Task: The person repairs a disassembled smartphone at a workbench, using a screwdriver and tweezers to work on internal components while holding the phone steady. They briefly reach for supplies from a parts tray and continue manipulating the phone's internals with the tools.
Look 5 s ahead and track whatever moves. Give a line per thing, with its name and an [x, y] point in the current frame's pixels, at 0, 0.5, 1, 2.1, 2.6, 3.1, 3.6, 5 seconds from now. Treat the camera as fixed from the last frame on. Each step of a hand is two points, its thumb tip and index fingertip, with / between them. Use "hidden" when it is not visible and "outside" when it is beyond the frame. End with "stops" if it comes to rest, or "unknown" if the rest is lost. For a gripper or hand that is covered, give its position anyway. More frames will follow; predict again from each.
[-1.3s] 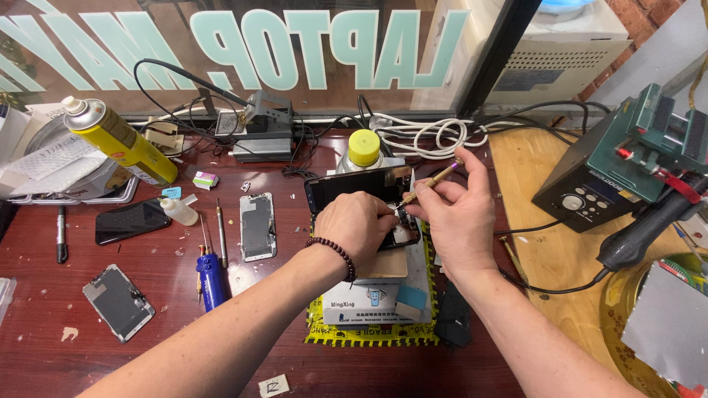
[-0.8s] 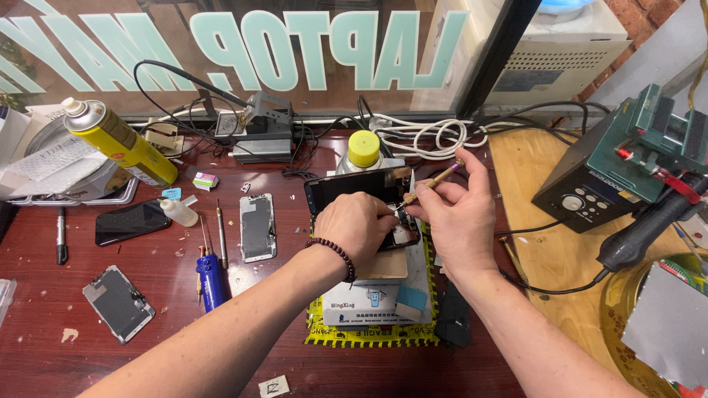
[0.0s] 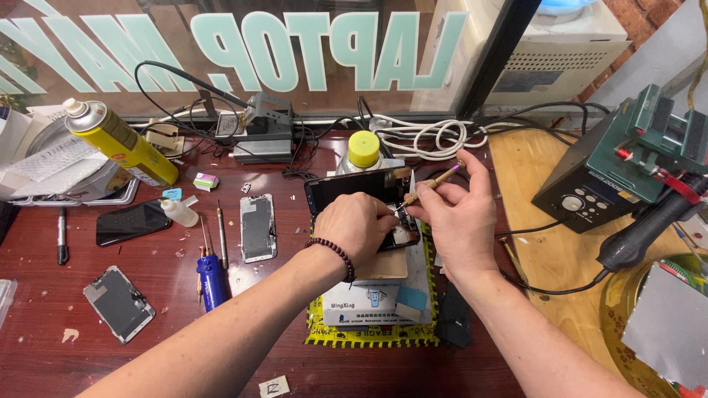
left hand: [393, 221]/[390, 221] [393, 222]/[390, 222] [393, 221]/[389, 222] [394, 223]/[390, 222] [394, 221]/[389, 221] [394, 219]/[390, 219] [393, 219]/[388, 221] [375, 227]/[392, 216]

